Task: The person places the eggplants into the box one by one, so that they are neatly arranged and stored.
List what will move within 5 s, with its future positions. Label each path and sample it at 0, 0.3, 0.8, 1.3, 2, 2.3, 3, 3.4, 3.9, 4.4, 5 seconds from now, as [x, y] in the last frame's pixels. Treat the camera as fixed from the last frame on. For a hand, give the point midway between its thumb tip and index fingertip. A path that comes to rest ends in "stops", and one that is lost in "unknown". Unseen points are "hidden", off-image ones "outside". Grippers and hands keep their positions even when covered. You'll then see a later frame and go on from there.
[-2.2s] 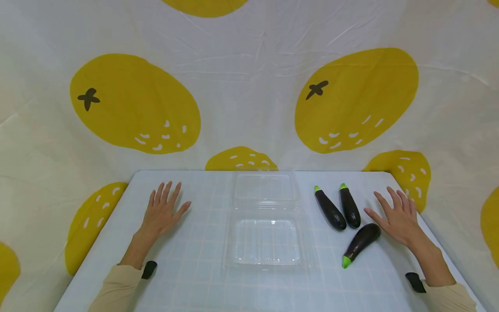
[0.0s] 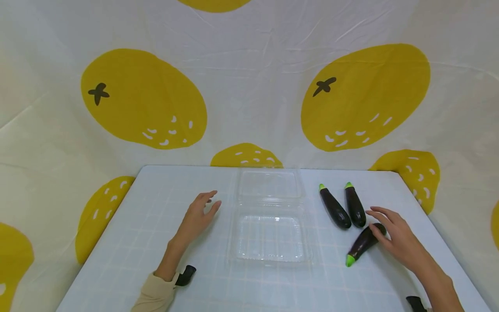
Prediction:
dark purple eggplant with green stem: [366, 241] [366, 241] [366, 241] [366, 241] [366, 244] [364, 245] [363, 240] [361, 238] [355, 233] [343, 228] [323, 224]
left hand: [217, 200] [222, 202] [230, 206] [233, 211] stops
right hand: [371, 222] [368, 228] [366, 237] [365, 245] [363, 251] [363, 253] [359, 244] [357, 239] [352, 233] [339, 229] [321, 226]

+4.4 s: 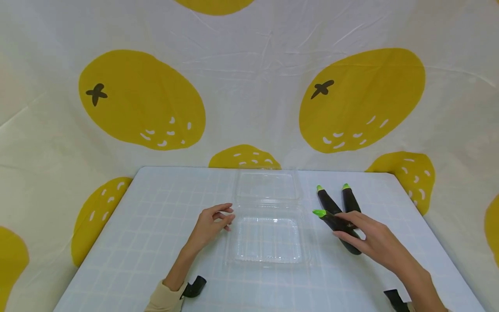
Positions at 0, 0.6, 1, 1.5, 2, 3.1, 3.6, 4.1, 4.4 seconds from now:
dark purple eggplant with green stem: [341, 229] [321, 225] [306, 224] [289, 228] [276, 235] [268, 246] [268, 249] [273, 254] [273, 254]
right hand: [337, 230] [319, 227] [303, 228] [285, 232] [272, 240] [263, 248] [263, 251] [270, 247] [276, 242]

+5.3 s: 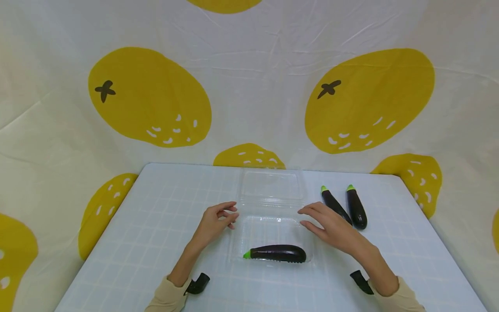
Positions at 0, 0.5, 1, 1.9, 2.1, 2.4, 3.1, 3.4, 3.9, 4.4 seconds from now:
dark purple eggplant with green stem: [336, 208] [336, 208] [336, 208] [336, 208] [335, 207] [335, 207] [335, 206] [333, 205] [332, 204] [328, 202]
right hand: [299, 222] [312, 214] [324, 209] [330, 210] [332, 209] [333, 208] [337, 208] [336, 207] [334, 205] [330, 205]

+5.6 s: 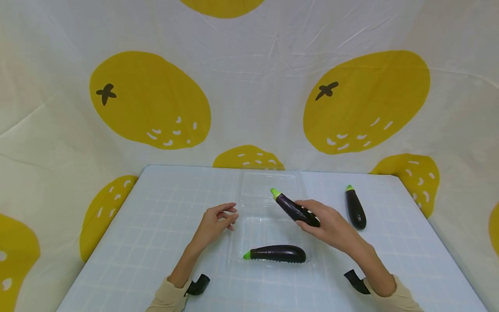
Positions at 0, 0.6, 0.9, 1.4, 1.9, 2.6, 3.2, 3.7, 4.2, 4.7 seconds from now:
dark purple eggplant with green stem: [296, 210] [284, 218] [279, 223] [274, 231] [273, 236] stops
right hand: [296, 216] [285, 223] [280, 228] [276, 234] [274, 239] [281, 234] [295, 221] [310, 212] [323, 209] [334, 205]

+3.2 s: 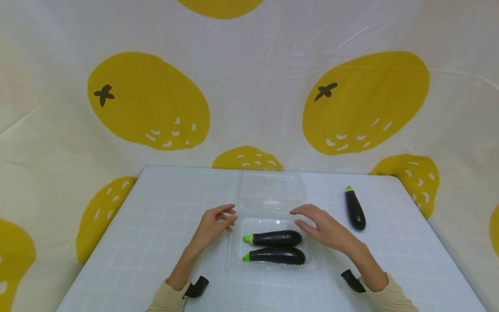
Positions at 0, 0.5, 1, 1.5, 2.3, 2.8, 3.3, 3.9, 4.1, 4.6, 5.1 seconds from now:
dark purple eggplant with green stem: [355, 209] [355, 209] [355, 209] [355, 209] [355, 209] [354, 207] [355, 208] [350, 207] [349, 206] [344, 203] [337, 200]
right hand: [294, 222] [310, 213] [322, 210] [333, 206] [347, 204] [353, 205] [358, 209] [353, 208] [352, 207] [347, 205] [340, 204]

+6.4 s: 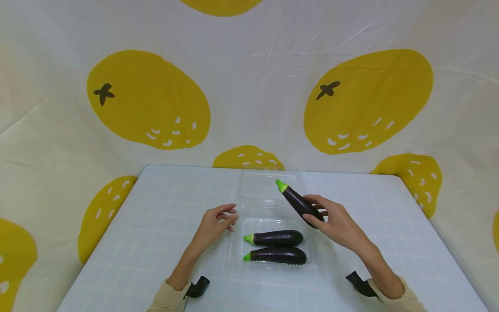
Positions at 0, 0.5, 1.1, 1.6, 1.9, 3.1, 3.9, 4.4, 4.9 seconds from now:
dark purple eggplant with green stem: [301, 205] [286, 208] [278, 217] [275, 222] stops
left hand: [235, 213] [235, 213] [236, 214] [236, 213] [235, 214] [235, 214] [236, 212] [236, 203] [235, 197]
right hand: [303, 210] [290, 214] [282, 220] [280, 224] [279, 225] [292, 222] [308, 210] [309, 200] [305, 196]

